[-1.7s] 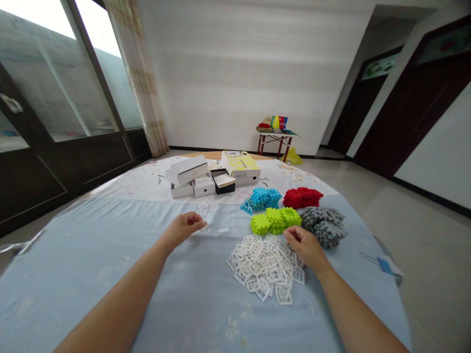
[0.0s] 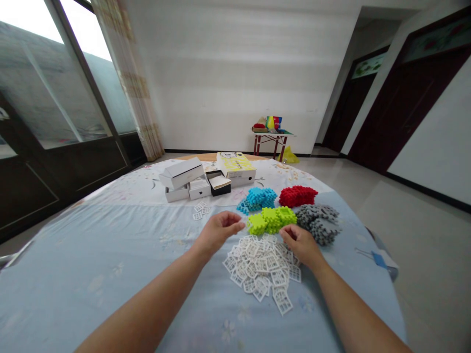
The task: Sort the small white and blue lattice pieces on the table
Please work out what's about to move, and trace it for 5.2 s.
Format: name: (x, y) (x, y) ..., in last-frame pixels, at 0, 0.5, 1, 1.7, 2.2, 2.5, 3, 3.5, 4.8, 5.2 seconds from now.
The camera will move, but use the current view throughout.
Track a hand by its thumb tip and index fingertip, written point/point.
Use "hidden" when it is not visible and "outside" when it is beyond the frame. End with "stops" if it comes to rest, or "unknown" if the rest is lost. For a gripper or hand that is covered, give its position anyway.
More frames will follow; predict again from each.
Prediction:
white lattice piece: (197, 216) hidden hidden (196, 231) hidden hidden hidden hidden hidden hidden
white lattice piece: (198, 209) (198, 209) (198, 209) (198, 209) (198, 209) (198, 209) (200, 224) stops
white lattice piece: (205, 211) (205, 211) (205, 211) (205, 211) (205, 211) (202, 219) (196, 233) (194, 237) stops
left hand: (245, 225)/(241, 223) (211, 207)/(213, 203) (207, 228)/(208, 219) (193, 235)/(190, 237) (230, 228)/(228, 229) (207, 218)/(208, 215) (195, 226)/(198, 219) (189, 224)/(185, 225) (196, 221)/(197, 218) (200, 225)/(201, 221)

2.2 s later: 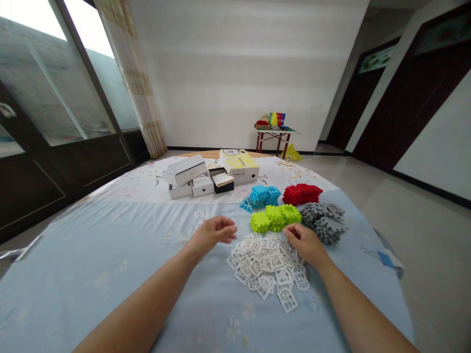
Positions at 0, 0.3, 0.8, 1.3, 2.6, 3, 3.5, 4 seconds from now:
white lattice piece: (199, 214) (199, 214) (203, 221) (203, 221) (203, 221) (203, 221) (207, 221) (203, 212)
white lattice piece: (201, 223) (200, 225) (199, 230) (197, 234) stops
left hand: (234, 226)/(232, 227) (210, 215)/(211, 212) (198, 223)/(201, 216) (192, 221)/(189, 222) (199, 218)/(200, 215) (203, 222)/(204, 218) (212, 220)/(208, 223) (209, 214)/(207, 212)

